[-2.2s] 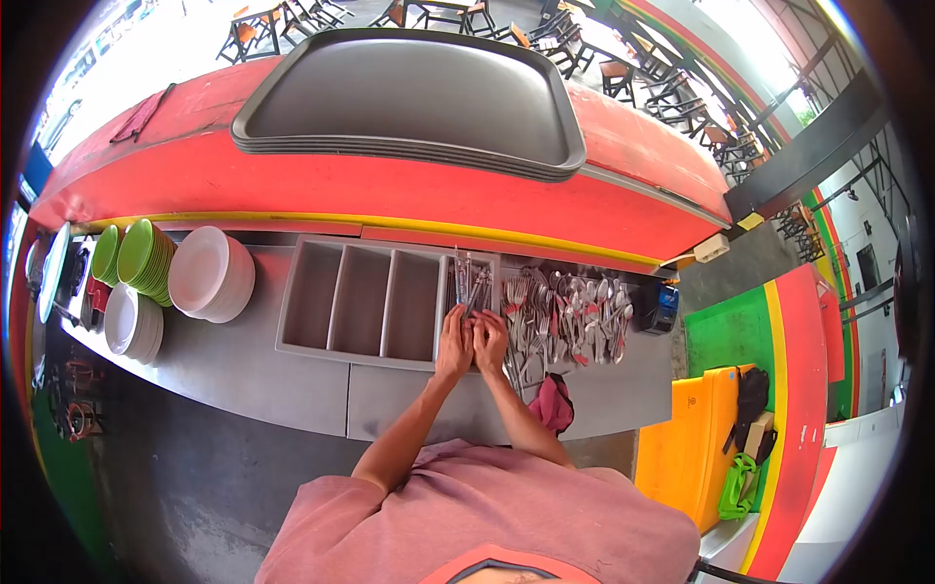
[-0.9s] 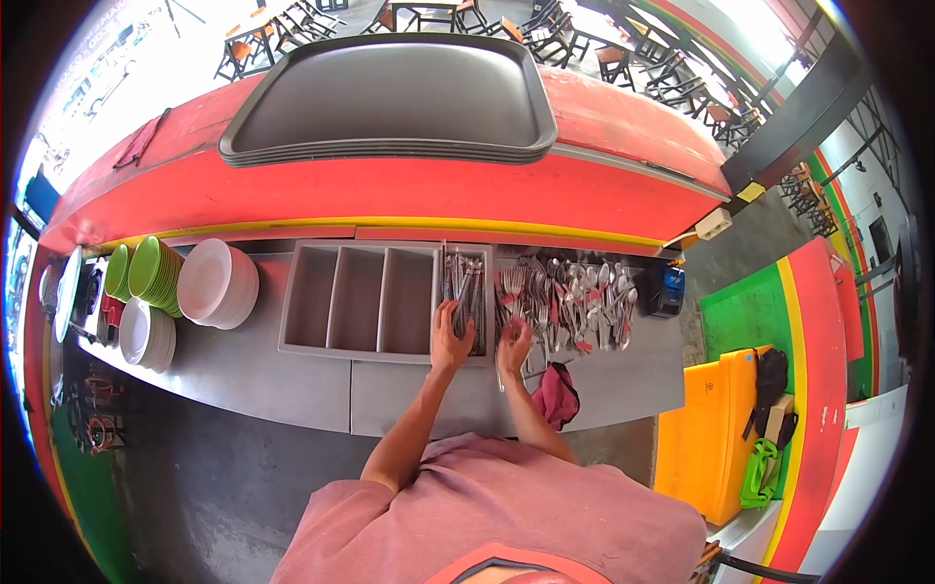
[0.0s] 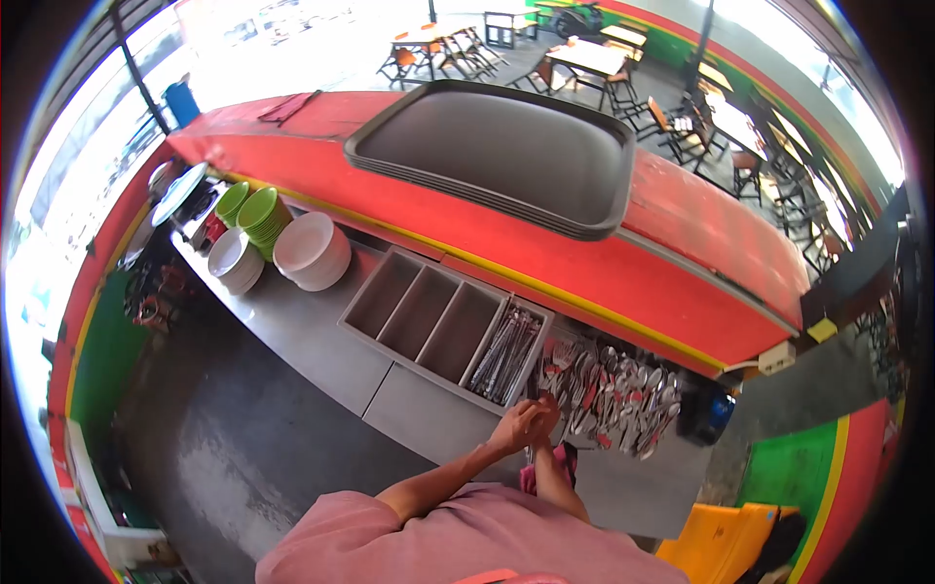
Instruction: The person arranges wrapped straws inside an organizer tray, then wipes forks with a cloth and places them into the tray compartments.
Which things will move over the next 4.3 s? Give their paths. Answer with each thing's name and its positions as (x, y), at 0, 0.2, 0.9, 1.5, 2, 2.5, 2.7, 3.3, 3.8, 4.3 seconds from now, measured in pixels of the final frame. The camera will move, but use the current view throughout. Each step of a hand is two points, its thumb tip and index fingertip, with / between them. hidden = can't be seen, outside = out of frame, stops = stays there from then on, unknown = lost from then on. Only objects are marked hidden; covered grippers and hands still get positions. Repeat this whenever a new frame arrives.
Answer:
bunch of wrapped straws: hidden hidden (539, 382) (541, 386) (569, 385) (565, 366) (530, 360) (455, 362) (460, 358) (480, 361)
left hand: (542, 421)/(546, 410) (545, 417)/(548, 401) (555, 419)/(548, 407) (556, 434)/(541, 417) (561, 440)/(557, 428) (541, 430)/(540, 426) (518, 418)/(517, 412) (443, 395)/(451, 406) (443, 389)/(451, 403) (462, 395)/(469, 401)
right hand: (528, 401)/(538, 398) (530, 401)/(537, 400) (549, 401)/(550, 406) (555, 404)/(555, 404) (565, 404)/(560, 406) (555, 394)/(544, 403) (523, 392)/(514, 398) (453, 398)/(447, 395) (450, 398)/(446, 392) (471, 390)/(462, 386)

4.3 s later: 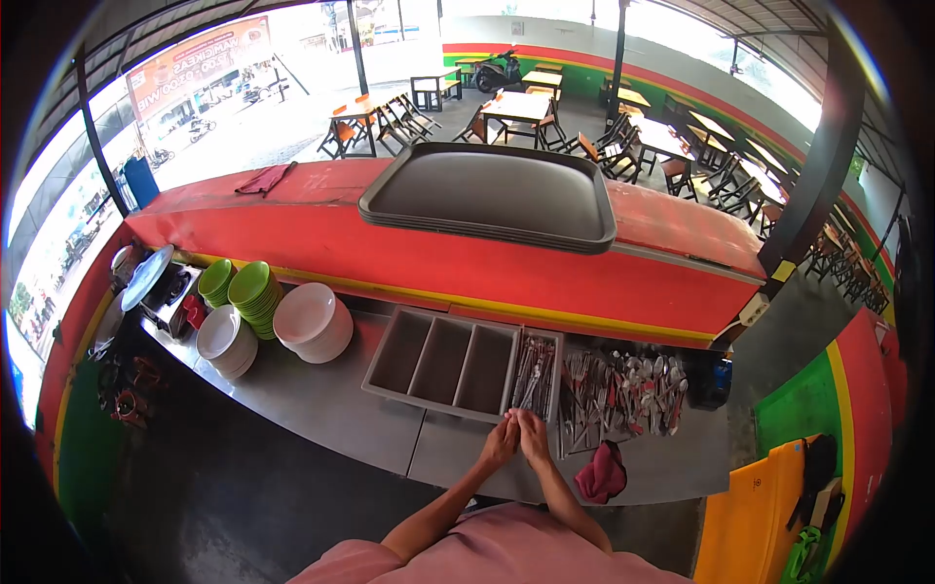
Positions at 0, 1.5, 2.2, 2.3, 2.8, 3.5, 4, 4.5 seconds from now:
bunch of wrapped straws: (520, 384) (540, 367) (542, 367) (537, 366) stops
left hand: (513, 418)/(517, 424) (532, 392)/(524, 395) (532, 395)/(526, 396) (532, 395)/(526, 397) (531, 394)/(526, 397) (530, 394)/(526, 386) (526, 382)/(522, 380) (529, 384)/(525, 378)
right hand: (521, 410)/(510, 411) (543, 380)/(544, 382) (540, 383)/(546, 378) (542, 383)/(548, 377) (545, 387)/(551, 378) stops

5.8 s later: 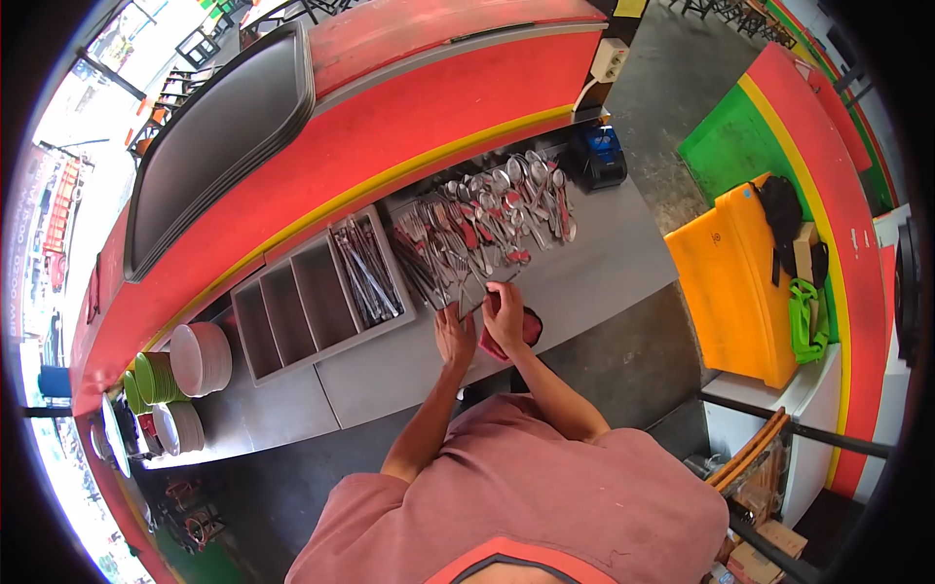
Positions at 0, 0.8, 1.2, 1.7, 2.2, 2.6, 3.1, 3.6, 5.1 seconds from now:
bunch of wrapped straws: (419, 279) (408, 256) (408, 253) (415, 248) (418, 231) (368, 234) (338, 251) (353, 254) (351, 260)
left hand: (467, 314)/(457, 301) (443, 285)/(420, 272) (432, 275)/(413, 272) (442, 275)/(424, 262) (445, 273)/(419, 255) (407, 275)/(370, 260) (380, 284)/(344, 267) (383, 289)/(358, 273) (384, 290)/(361, 275)
right hand: (489, 298)/(492, 285) (413, 272)/(415, 253) (417, 267)/(419, 256) (428, 261)/(433, 259) (422, 249)/(430, 244) (373, 256)/(382, 250) (341, 272)/(351, 260) (368, 274)/(375, 258) (372, 270)/(365, 247)

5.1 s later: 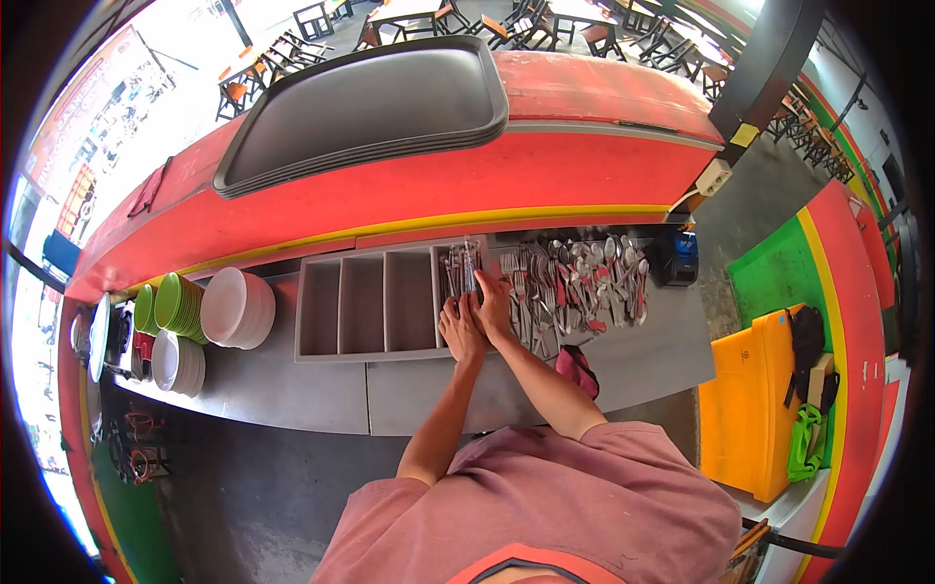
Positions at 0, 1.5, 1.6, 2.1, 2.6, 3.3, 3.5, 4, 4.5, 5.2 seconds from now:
right hand: (475, 293)/(478, 270) (477, 293)/(477, 275) (477, 293)/(477, 275) (479, 292)/(478, 275) (478, 293)/(476, 277) (478, 293)/(477, 277) (478, 293)/(477, 277) (474, 293)/(476, 272) (460, 263)/(467, 242) (460, 266)/(469, 245)

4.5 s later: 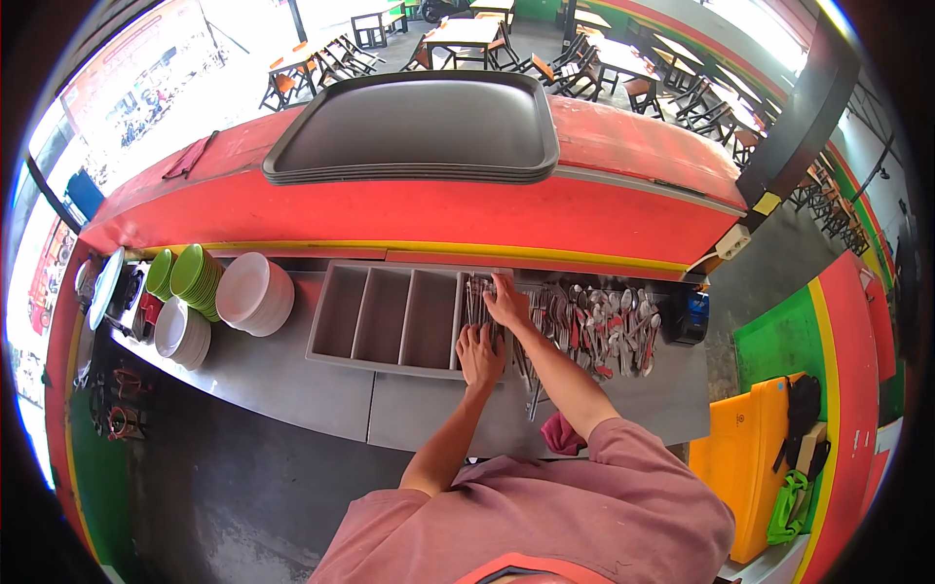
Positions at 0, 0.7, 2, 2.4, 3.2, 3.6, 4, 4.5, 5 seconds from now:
bunch of wrapped straws: (479, 308) (479, 311) (476, 311) (459, 312) (484, 316) (487, 314) (484, 324) stops
left hand: (498, 338)/(484, 323) (498, 340)/(485, 326) (492, 342)/(483, 334) (474, 338)/(466, 330) (502, 343)/(495, 326) (506, 339)/(492, 318) (505, 344)/(496, 333) (537, 383)/(533, 375) (530, 398)/(524, 391)
right hand: (485, 292)/(495, 273) (485, 295)/(497, 277) (482, 294)/(491, 279) (465, 301)/(475, 281) (529, 349)/(539, 334) (521, 353)/(526, 342) (522, 342)/(526, 349) (526, 365)/(535, 360) (524, 367)/(535, 360)

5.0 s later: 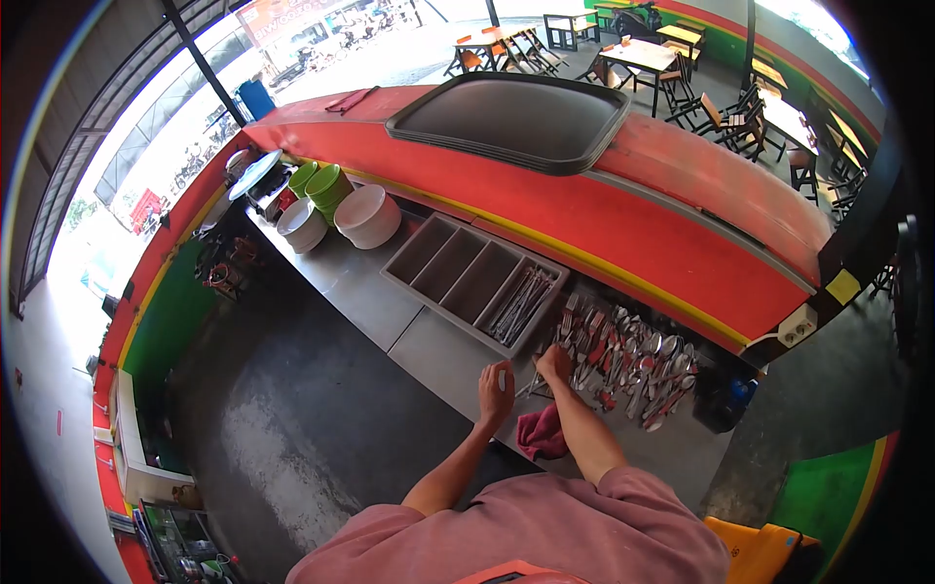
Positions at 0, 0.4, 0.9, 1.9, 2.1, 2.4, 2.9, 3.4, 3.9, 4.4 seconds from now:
bunch of wrapped straws: (548, 347) (550, 358) (532, 354) (537, 312) (533, 298) (525, 274) (517, 281) (513, 286) (519, 296) (519, 298)
left hand: (509, 371)/(507, 363) (541, 370)/(539, 364) (528, 372)/(524, 371) (505, 334)/(515, 340) (502, 321)/(512, 329) (499, 303)/(506, 299) (503, 303)/(505, 298) (502, 304)/(506, 291) stops
right hand: (535, 355)/(550, 355) (538, 372)/(549, 384) (522, 376)/(530, 387) (510, 330)/(520, 340) (507, 314)/(516, 321) (502, 291)/(512, 298) (512, 298)/(522, 295) (510, 319)/(523, 307) (514, 329)/(529, 321) (543, 375)/(550, 365)

